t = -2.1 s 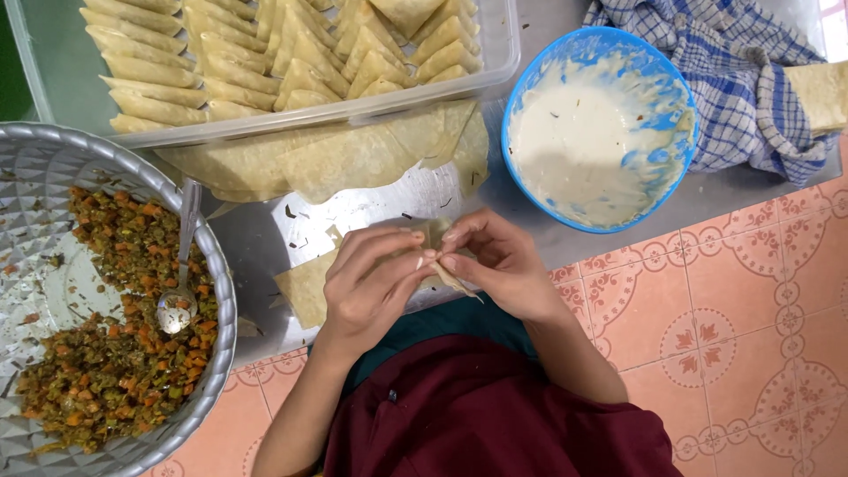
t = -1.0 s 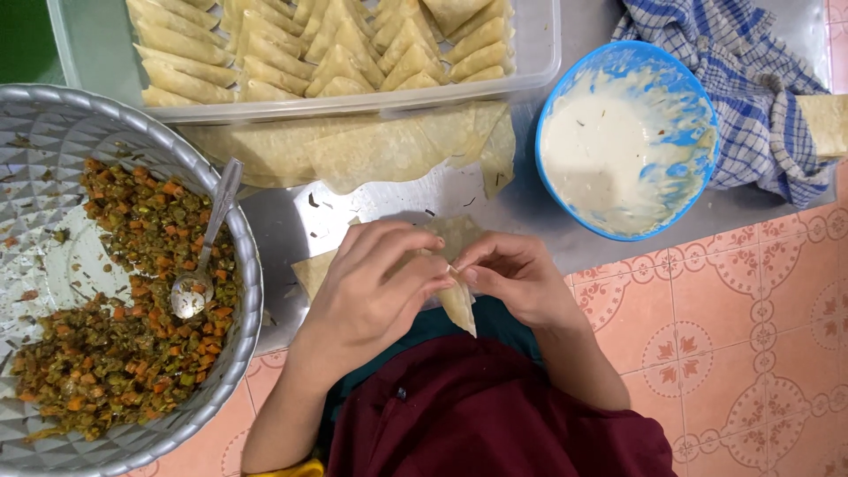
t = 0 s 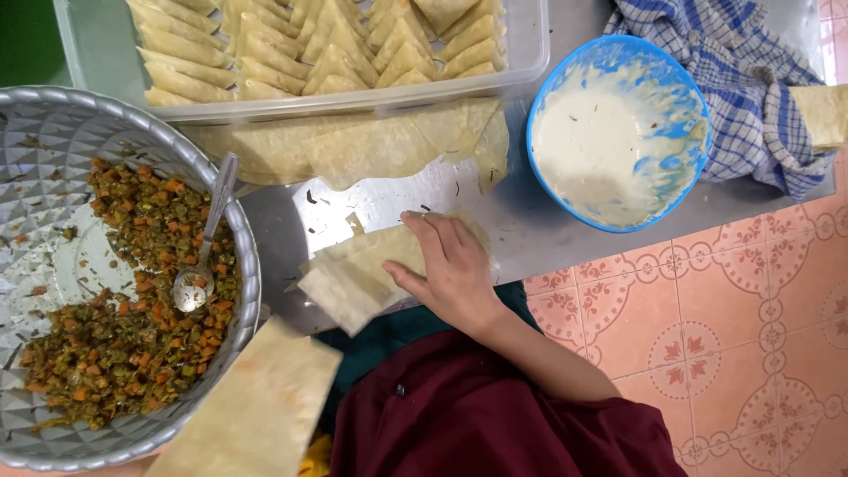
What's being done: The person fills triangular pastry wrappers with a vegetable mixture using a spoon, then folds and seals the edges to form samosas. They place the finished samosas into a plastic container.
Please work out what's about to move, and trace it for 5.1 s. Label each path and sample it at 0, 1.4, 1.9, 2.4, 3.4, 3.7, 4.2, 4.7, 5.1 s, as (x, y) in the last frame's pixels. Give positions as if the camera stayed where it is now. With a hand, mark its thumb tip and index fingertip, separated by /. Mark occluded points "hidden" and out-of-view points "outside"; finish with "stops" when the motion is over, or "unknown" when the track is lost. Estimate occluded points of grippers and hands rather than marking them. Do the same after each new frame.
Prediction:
pastry wrapper for a samosa: hidden (428, 264) (434, 247) (439, 229) (441, 315) (448, 282) (449, 289) (431, 373) (353, 361)
pastry wrapper for a samosa: hidden (424, 235) (423, 204) (421, 204) (421, 204) (421, 204) (421, 204) (421, 204) hidden
right hand: (385, 260)/(405, 216) (437, 219)/(431, 183) (444, 180)/(442, 156) (453, 240)/(485, 175) (520, 316)/(433, 309) (451, 299)/(474, 224) (473, 279)/(470, 290) (415, 408)/(401, 400) (311, 248)/(293, 218)

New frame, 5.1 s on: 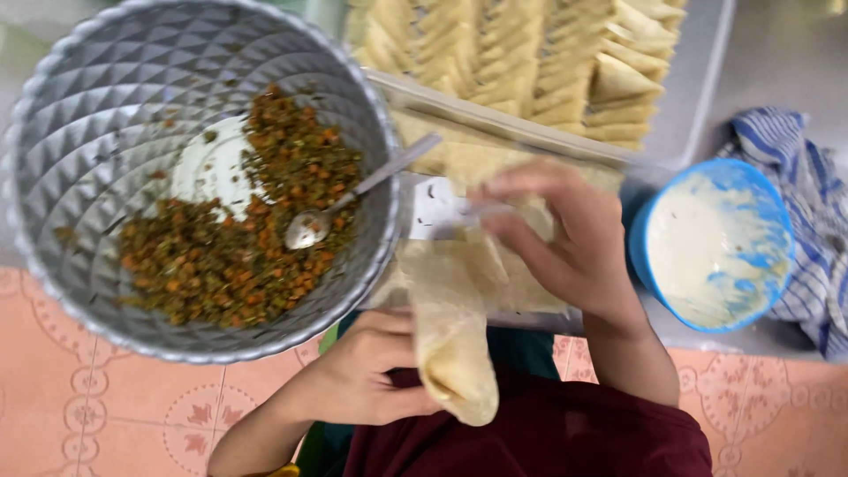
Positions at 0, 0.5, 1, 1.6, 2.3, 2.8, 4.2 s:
metal spoon: (344, 199) (290, 195) (255, 211) (289, 246) (277, 253) (326, 245) (314, 206)
pastry wrapper for a samosa: (453, 344) (14, 358) (84, 323) (87, 300) (232, 264) (209, 261) (123, 283)
left hand: (455, 393)/(444, 374) (162, 317)/outside (170, 292)/(114, 290) (174, 286)/(124, 280) (291, 300)/(246, 272) (264, 274)/(226, 260) (199, 272)/(154, 282)
right hand: (482, 231)/(480, 200) (352, 141)/(309, 152) (306, 177)/(261, 199) (314, 231)/(297, 229) (317, 284)/(319, 299) (384, 293)/(370, 282) (342, 187)/(330, 197)

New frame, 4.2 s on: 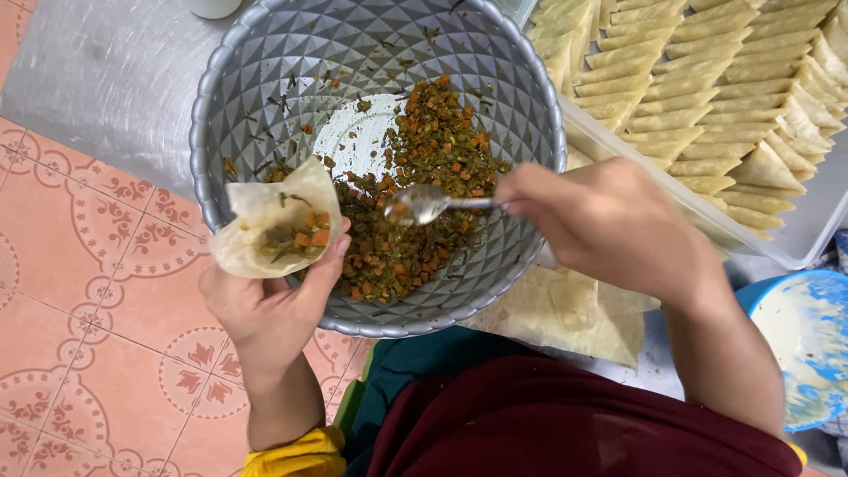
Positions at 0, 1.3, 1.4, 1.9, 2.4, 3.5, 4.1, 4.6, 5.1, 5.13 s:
pastry wrapper for a samosa: (281, 228) (585, 316) (585, 320) (653, 332) (656, 324) (619, 319) (659, 375) (619, 370) (630, 319) (628, 318)
left hand: (345, 236)/(308, 235) (572, 358)/(563, 336) (590, 364)/(589, 346) (678, 369)/(682, 361) (653, 376)/(642, 331) (618, 345)/(623, 335) (645, 407)/(649, 386) (615, 388)/(637, 333) (628, 350)/(632, 289) (627, 350)/(631, 280)
right hand: (523, 200)/(508, 206) (588, 353)/(578, 329) (600, 356)/(592, 325) (632, 365)/(619, 340) (648, 353)/(640, 344) (634, 348)/(675, 319) (672, 400)/(672, 323) (610, 376)/(624, 352) (757, 364)/(744, 360) (767, 379)/(742, 374)

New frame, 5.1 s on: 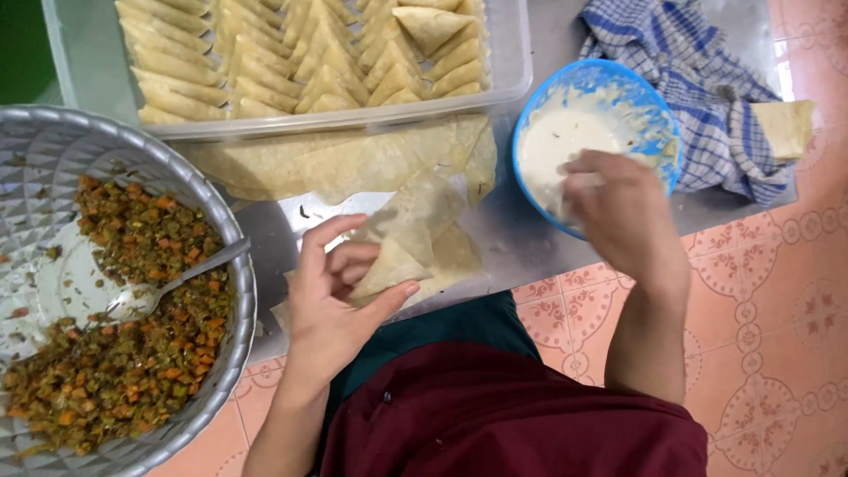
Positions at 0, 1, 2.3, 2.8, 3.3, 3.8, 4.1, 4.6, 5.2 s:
pastry wrapper for a samosa: (394, 262) (409, 286) (428, 283) (411, 259) (437, 32) (422, 51) stops
pastry wrapper for a samosa: (424, 205) (424, 205) (424, 205) (424, 205) (424, 205) (424, 205) (406, 231) (407, 251) (370, 256)
left hand: (415, 288)/(370, 229) (422, 314)/(417, 246) (411, 291)/(418, 256) (403, 272)/(390, 242) (351, 264)/(359, 262) (381, 262)/(345, 229) (380, 260)/(367, 248) (339, 306)/(332, 273) (364, 269)/(338, 260)
right hand: (590, 199)/(577, 206) (517, 285)/(444, 274) (452, 253)/(449, 209) (430, 268)/(427, 212) (448, 38)/(452, 3) (438, 57)/(424, 6) (429, 221)/(419, 193) (451, 207)/(443, 168) (403, 215)/(399, 173)

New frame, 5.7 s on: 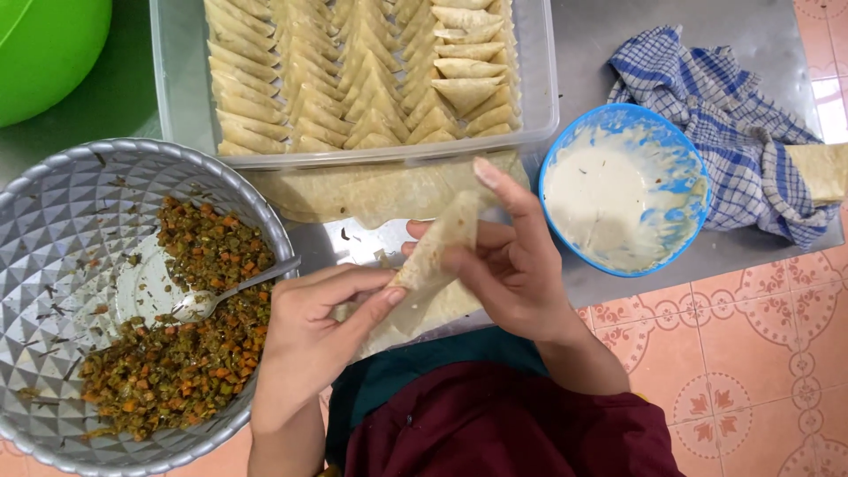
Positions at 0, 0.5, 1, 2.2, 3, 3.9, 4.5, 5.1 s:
metal spoon: (232, 290) (232, 290) (232, 290) (232, 290) (161, 262) (203, 339) (205, 342) (122, 384)
pastry wrapper for a samosa: (437, 252) (429, 291) (416, 287) (295, 348) outside outside (10, 440) (120, 394)
left hand: (401, 295)/(403, 280) (394, 313)/(386, 297) (353, 329)/(391, 285) (260, 342)/(314, 305) (70, 413)/outside (81, 400)/outside (96, 389)/(10, 400) (195, 392)/(172, 369)
right hand: (448, 258)/(479, 169) (450, 283)/(453, 211) (447, 288)/(475, 271) (349, 229)/(332, 199) (222, 237)/(171, 246) (236, 297)/(207, 316) (225, 305)/(211, 314) (192, 382)/(171, 391)

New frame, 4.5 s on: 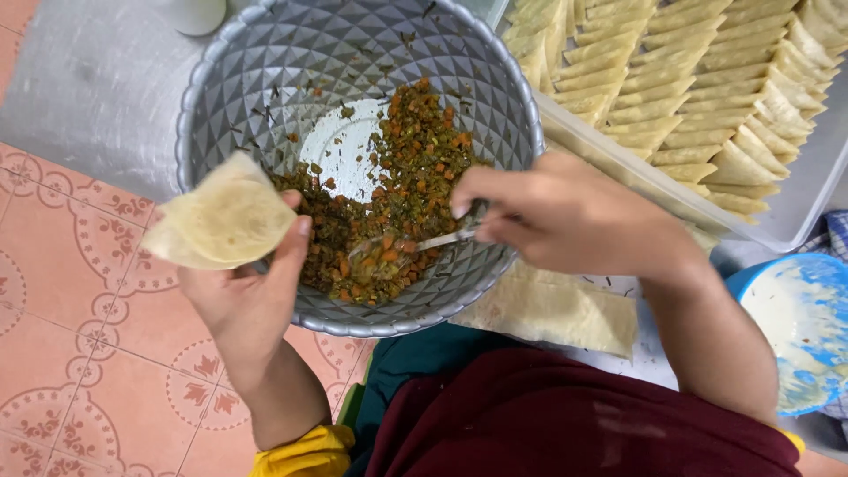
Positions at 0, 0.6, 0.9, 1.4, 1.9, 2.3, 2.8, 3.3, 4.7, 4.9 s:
metal spoon: (431, 242) (439, 251) (497, 207) (482, 250) (484, 250) (484, 212) (498, 209) stops
pastry wrapper for a samosa: (223, 219) (363, 248) (346, 245) (352, 229) (366, 224) (371, 239) (555, 294) (646, 315) (639, 280) (630, 269)
left hand: (309, 221)/(242, 182) (437, 289)/(424, 255) (399, 263)/(385, 225) (357, 260)/(376, 192) (360, 251)/(384, 191) (428, 272)/(421, 245) (540, 363)/(534, 293) (650, 346)/(672, 343) (648, 282)/(629, 294) (641, 270)/(639, 261)
right hand: (483, 225)/(462, 224) (528, 297)/(525, 297) (561, 248)/(572, 234) (572, 273)/(556, 253) (569, 266)/(565, 239) (496, 234)/(506, 222) (581, 332)/(568, 293) (639, 355)/(625, 332) (626, 305)/(679, 278) (618, 292)/(669, 265)

